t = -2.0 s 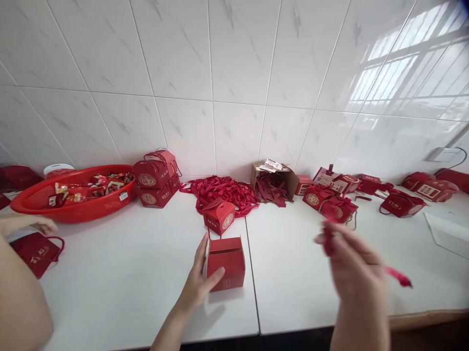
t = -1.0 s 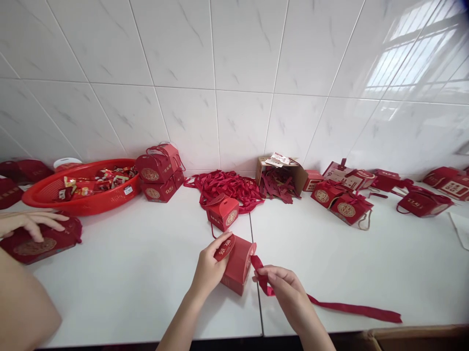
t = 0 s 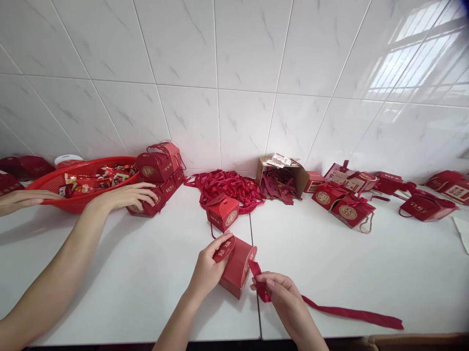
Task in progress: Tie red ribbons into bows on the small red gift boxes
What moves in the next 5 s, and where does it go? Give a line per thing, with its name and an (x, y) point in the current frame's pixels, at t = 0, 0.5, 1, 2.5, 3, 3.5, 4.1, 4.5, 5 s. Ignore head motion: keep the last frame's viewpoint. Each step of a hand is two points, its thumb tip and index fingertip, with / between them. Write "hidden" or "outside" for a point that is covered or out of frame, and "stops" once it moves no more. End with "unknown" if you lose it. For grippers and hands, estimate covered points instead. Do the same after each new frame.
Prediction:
small red gift box with gold characters: (236, 265) (239, 269) (242, 269) (235, 268) (234, 278) (233, 281) (234, 284) (238, 277) (241, 276)
red ribbon: (264, 288) (266, 287) (266, 289) hidden (241, 273) (234, 274) (225, 266) (220, 257) (246, 266)
left hand: (230, 250)/(232, 233) (234, 254)/(240, 240) (243, 254)/(250, 257) (215, 248)/(213, 242) (214, 252)/(213, 247) (213, 258)/(211, 251) (218, 249)/(215, 267) (171, 253)/(167, 259) (235, 256)/(227, 262)

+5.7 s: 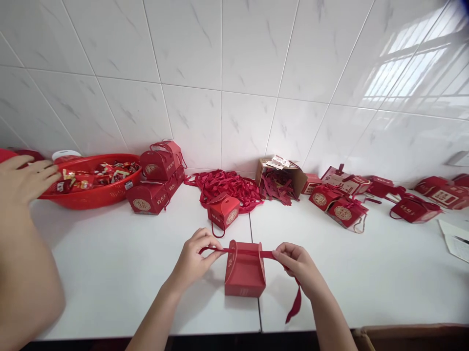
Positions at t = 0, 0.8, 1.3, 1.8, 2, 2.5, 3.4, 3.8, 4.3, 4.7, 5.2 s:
red ribbon: (256, 253) (245, 261) (255, 257) (249, 253) (248, 252) (250, 253) (261, 254) (264, 220) (257, 223) (244, 235) (242, 235)
left hand: (221, 248)/(220, 253) (207, 264)/(200, 270) (211, 273)/(204, 289) (220, 266)/(222, 253) (210, 259)/(213, 254) (196, 229)/(194, 224) (240, 198)/(246, 191) (263, 223)/(240, 177) (263, 229)/(244, 186) (239, 231)/(239, 201) (232, 222)/(232, 203)
right hand: (272, 249)/(277, 261) (269, 260)/(273, 270) (288, 266)/(285, 275) (268, 272)/(260, 266) (280, 266)/(272, 272) (301, 241)/(297, 248) (287, 199)/(276, 209) (270, 216)/(258, 212) (268, 227)/(262, 240) (262, 238)/(246, 238) (265, 236)/(248, 234)

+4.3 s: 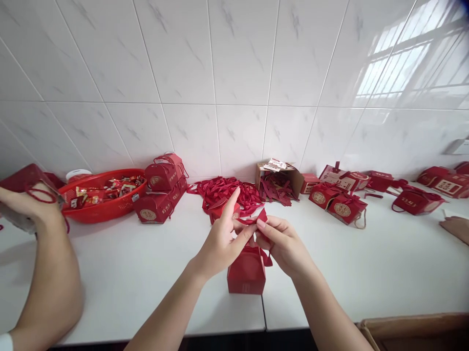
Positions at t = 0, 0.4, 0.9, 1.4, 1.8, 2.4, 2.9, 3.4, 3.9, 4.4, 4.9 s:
small red gift box with gold characters: (246, 271) (246, 271) (246, 271) (246, 271) (246, 271) (246, 271) (248, 264) (247, 269) (250, 274) (250, 276) (315, 198)
red ribbon: (251, 222) (241, 235) (239, 235) (243, 234) (242, 235) (246, 256) (246, 255) (247, 260) stops
left hand: (255, 227)/(238, 190) (235, 230)/(235, 204) (228, 222)/(229, 207) (236, 230)/(223, 203) (236, 224)/(225, 202) (201, 256)/(201, 248) (238, 253)/(232, 253) (226, 261)/(225, 269) (242, 264)/(253, 262) (242, 264)/(255, 272) (230, 260)/(232, 266)
right hand: (258, 224)/(255, 237) (257, 235)/(241, 236) (260, 234)/(244, 234) (259, 238)/(243, 234) (261, 237)/(246, 233) (302, 252)/(299, 247) (261, 254)/(257, 241) (274, 259)/(276, 272) (248, 264)/(250, 273) (255, 274)/(256, 272) (270, 266)/(273, 267)

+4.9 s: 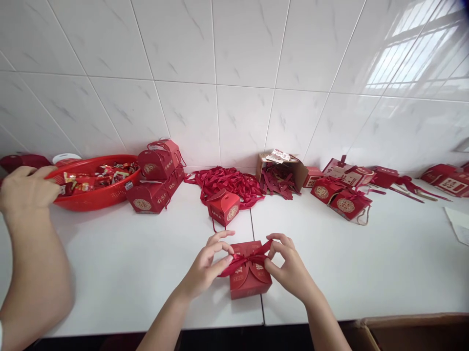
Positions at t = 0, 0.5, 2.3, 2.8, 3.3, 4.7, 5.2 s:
red ribbon: (248, 258) (250, 260) (325, 185) stops
red gift box with cord handles: (224, 208) (224, 208) (218, 240) (219, 252) (219, 264) (240, 261) (243, 264)
red ribbon: hidden hidden hidden (253, 199) (333, 304) (272, 280) (300, 273)
left hand: (228, 256)/(231, 262) (227, 252)/(225, 261) (213, 253)/(202, 228) unknown
right hand: (271, 262)/(274, 263) (278, 267)/(281, 257) (262, 223)/(263, 223) (263, 197)/(261, 200) (328, 227)/(331, 216) (248, 256)/(265, 271) (246, 245)/(240, 247)

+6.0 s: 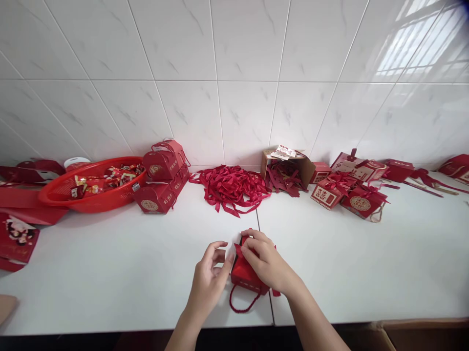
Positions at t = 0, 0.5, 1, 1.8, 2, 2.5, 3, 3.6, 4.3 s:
red ribbon: (241, 252) (235, 257) (240, 253) (267, 256) (266, 258) (264, 256) (262, 256) (259, 257) (257, 257)
left hand: (232, 254)/(229, 248) (234, 248)/(235, 259) (192, 249)/(191, 249) (239, 251)/(232, 259) (239, 253)/(229, 261) (237, 249)/(226, 259) (239, 249)/(226, 258) (235, 251)/(223, 262) (221, 269)/(222, 273)
right hand: (243, 245)/(243, 261) (240, 250)/(238, 262) (281, 255)/(278, 247) (279, 253)/(277, 251) (279, 255)/(276, 261) (276, 253)/(284, 270) (275, 252)/(286, 267) (281, 246)/(300, 272) (284, 286)/(280, 298)

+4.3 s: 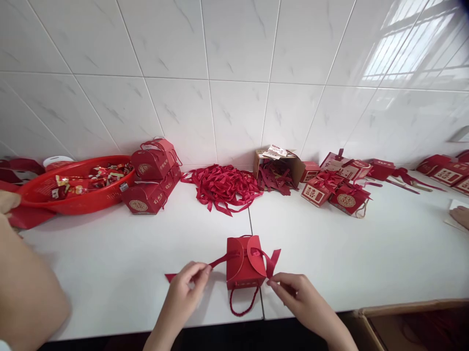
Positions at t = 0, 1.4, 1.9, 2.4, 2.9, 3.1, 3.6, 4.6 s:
red ribbon: (248, 253) (244, 253) (236, 256) stops
white printed card: hidden (196, 256) (194, 259) (192, 260) (215, 208) (248, 173) (273, 149) (276, 146)
red ribbon: hidden (249, 273) (250, 273) (238, 189) hidden hidden hidden hidden
pile of red ribbons: (223, 185) (223, 185) (223, 185) (223, 185) (223, 185) (223, 185) (234, 190) (220, 196)
left hand: (212, 267)/(214, 271) (211, 270)/(204, 291) (193, 261)/(191, 267) (188, 263)/(189, 265) (206, 217)/(206, 216) (233, 201)/(232, 194) (242, 211)/(242, 198) (189, 218)/(189, 220)
right hand: (273, 281)/(269, 292) (259, 264)/(265, 248) (249, 252)/(243, 254) (240, 160)/(233, 159) (230, 202)/(228, 189) (258, 169)/(256, 171) (280, 148)/(279, 147) (275, 197)/(277, 197)

